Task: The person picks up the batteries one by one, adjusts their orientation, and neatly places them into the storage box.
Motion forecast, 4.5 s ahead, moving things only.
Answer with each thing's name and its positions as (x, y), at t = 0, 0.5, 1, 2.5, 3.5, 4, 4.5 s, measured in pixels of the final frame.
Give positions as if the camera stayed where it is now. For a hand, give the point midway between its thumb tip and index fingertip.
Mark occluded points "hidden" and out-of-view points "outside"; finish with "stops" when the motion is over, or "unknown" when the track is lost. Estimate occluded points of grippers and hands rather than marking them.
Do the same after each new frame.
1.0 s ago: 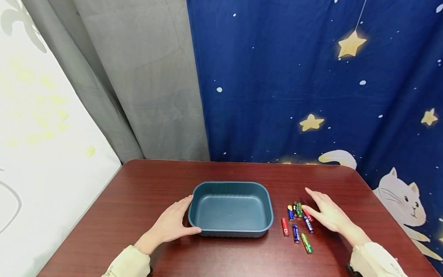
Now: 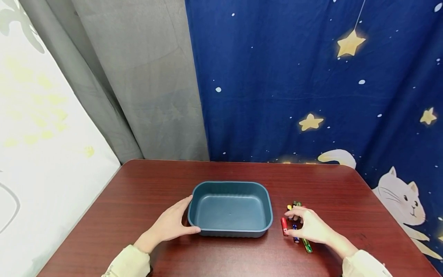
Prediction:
red battery: (284, 225) (284, 226) (284, 226) (270, 199) (236, 200) (222, 203) (212, 203)
right hand: (282, 225) (281, 228) (281, 229) (266, 202) (231, 203) (216, 205) (207, 205)

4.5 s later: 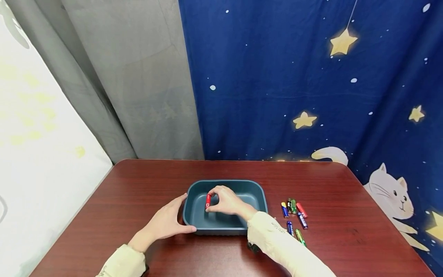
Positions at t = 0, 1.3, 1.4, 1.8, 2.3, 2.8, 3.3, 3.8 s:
red battery: (208, 202) (199, 207) (199, 207) (196, 208) stops
right hand: (203, 204) (195, 211) (195, 211) (192, 212) (189, 211) (191, 203) (197, 201) (213, 204)

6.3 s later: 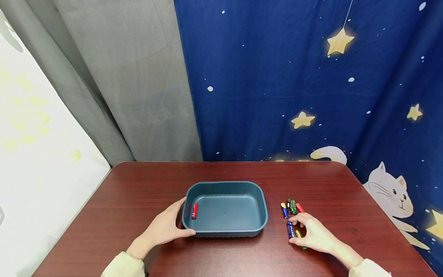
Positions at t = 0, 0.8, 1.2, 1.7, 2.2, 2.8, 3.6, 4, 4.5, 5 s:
dark blue battery: (291, 231) (290, 228) (286, 216) (268, 199) (244, 198) (220, 203) (203, 208) (201, 208) (199, 210) (199, 211)
right hand: (285, 232) (285, 231) (281, 217) (263, 202) (239, 200) (215, 206) (198, 211) (196, 209) (194, 213) (196, 208)

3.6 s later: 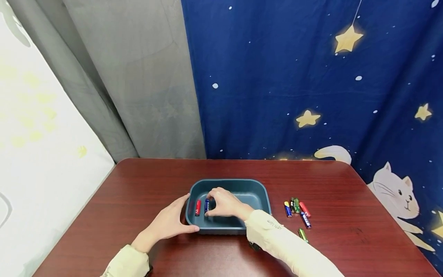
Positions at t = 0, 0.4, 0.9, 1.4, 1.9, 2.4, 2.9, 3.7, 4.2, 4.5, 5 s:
green battery: (303, 235) (303, 235) (303, 235) (303, 235) (303, 235) (303, 235) (303, 235) (303, 235) (304, 238) (303, 234) (294, 220)
right hand: (202, 208) (200, 207) (198, 210) (199, 205) (210, 198) (244, 196) (282, 209) (299, 240) (300, 242) (298, 238) (289, 224)

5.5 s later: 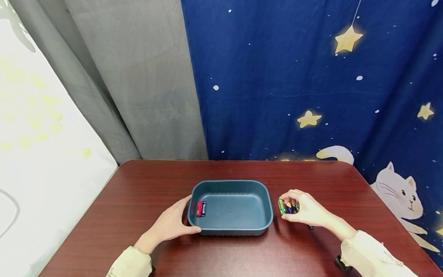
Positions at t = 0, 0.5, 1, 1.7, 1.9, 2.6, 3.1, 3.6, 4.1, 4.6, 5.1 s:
green battery: (282, 207) (261, 196) (245, 194) (224, 200) (218, 202) (210, 208) stops
right hand: (278, 210) (257, 200) (241, 197) (219, 203) (214, 205) (206, 211) (204, 212) (202, 212) (204, 204) (220, 198) (256, 189)

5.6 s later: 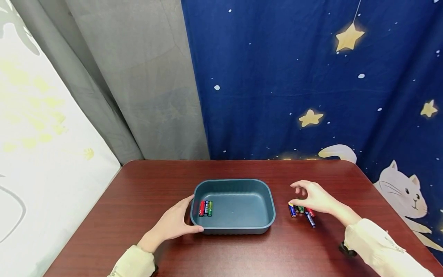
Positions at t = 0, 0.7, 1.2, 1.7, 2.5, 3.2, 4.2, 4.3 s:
red battery: (310, 212) (308, 209) (307, 210) (307, 210) (308, 210) (302, 200) (261, 185) (257, 184)
blue and yellow battery: (292, 209) (292, 209) (286, 209) (280, 209) hidden hidden hidden hidden
black battery: (296, 205) (296, 205) (294, 205) (287, 204) (277, 201) (273, 199) hidden hidden
green battery: (301, 209) (301, 209) (299, 205) (296, 204) (287, 203) (277, 202) stops
blue and white battery: (311, 220) (308, 219) (306, 221) (301, 222) (288, 226) (274, 232) stops
right hand: (287, 196) (304, 217) (305, 221) (304, 212) (303, 214) (296, 204) (256, 188) (251, 188)

